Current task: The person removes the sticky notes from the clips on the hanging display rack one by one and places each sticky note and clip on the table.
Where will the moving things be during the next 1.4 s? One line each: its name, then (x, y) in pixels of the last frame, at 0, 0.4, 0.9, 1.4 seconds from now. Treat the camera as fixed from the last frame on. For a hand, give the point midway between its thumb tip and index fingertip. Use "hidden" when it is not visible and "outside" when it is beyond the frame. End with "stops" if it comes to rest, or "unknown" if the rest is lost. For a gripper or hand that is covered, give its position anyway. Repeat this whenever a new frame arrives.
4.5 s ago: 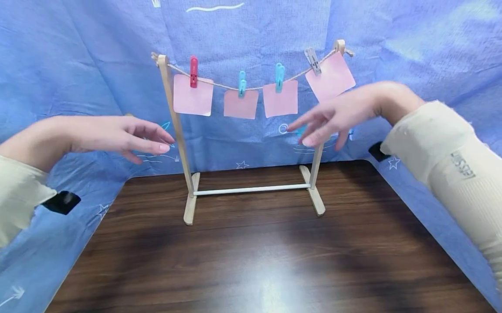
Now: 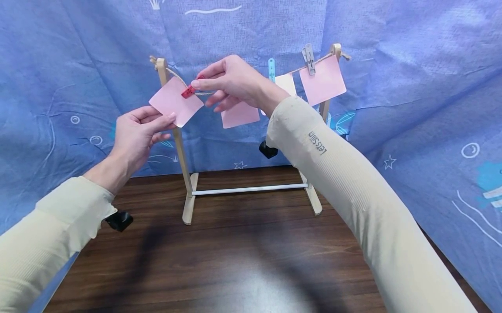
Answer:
red clothespin: (192, 88) (193, 89) (196, 84) (204, 65)
right hand: (192, 83) (192, 84) (198, 77) (211, 57)

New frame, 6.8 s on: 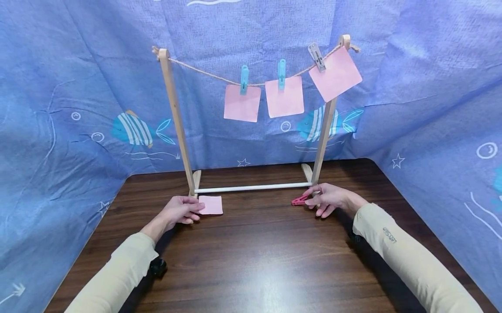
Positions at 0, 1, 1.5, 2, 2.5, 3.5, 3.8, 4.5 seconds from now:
left hand: (201, 206) (200, 205) (202, 203) (204, 199) (209, 181) (222, 144) (225, 130) (225, 108)
right hand: (306, 201) (307, 195) (305, 190) (301, 186) (294, 174) (273, 161) (268, 155) (264, 88)

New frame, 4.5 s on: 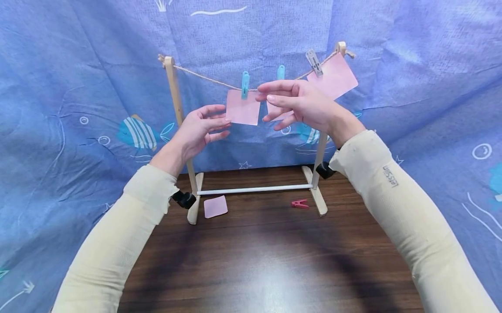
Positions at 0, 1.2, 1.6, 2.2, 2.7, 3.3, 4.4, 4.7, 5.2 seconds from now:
pink sticky note: (243, 108) (242, 109) (241, 107) (242, 110) (241, 113) stops
right hand: (264, 92) (247, 76) (243, 74) (244, 75) (243, 83) (243, 88) (246, 83) (249, 78) (260, 72)

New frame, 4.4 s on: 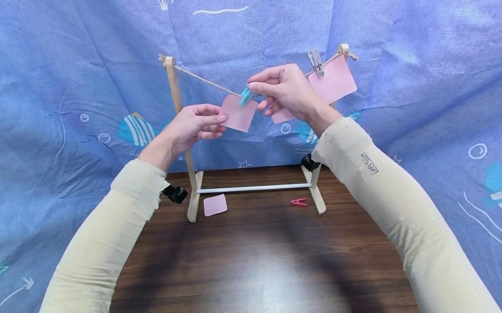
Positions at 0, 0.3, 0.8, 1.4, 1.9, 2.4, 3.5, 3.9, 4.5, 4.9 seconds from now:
pink sticky note: (238, 112) (238, 112) (238, 112) (239, 120) (234, 134) (231, 156) (225, 197) (234, 194) (242, 200) (241, 201)
light blue clothespin: (247, 94) (248, 89) (255, 84) (264, 100) (270, 123) (280, 150) (287, 185) (284, 188) (281, 196) (280, 198)
left hand: (225, 115) (225, 114) (225, 114) (224, 122) (219, 136) (216, 155) (214, 194) (223, 192) (233, 197) (233, 199)
right hand: (249, 83) (252, 77) (263, 72) (270, 93) (279, 118) (289, 145) (294, 185) (291, 189) (286, 196) (285, 198)

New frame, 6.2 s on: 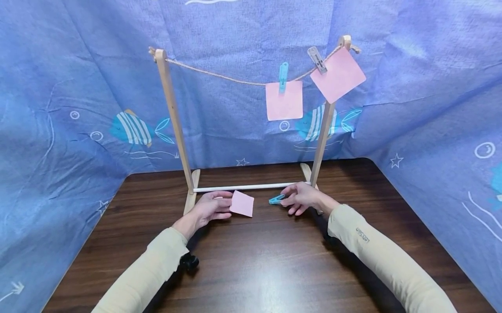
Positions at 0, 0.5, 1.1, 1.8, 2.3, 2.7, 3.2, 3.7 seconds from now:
left hand: (231, 200) (229, 202) (230, 202) (232, 197) (238, 192) (239, 187) (243, 177) (247, 158)
right hand: (282, 200) (281, 201) (282, 197) (282, 192) (282, 181) (277, 179) (280, 171) (282, 160)

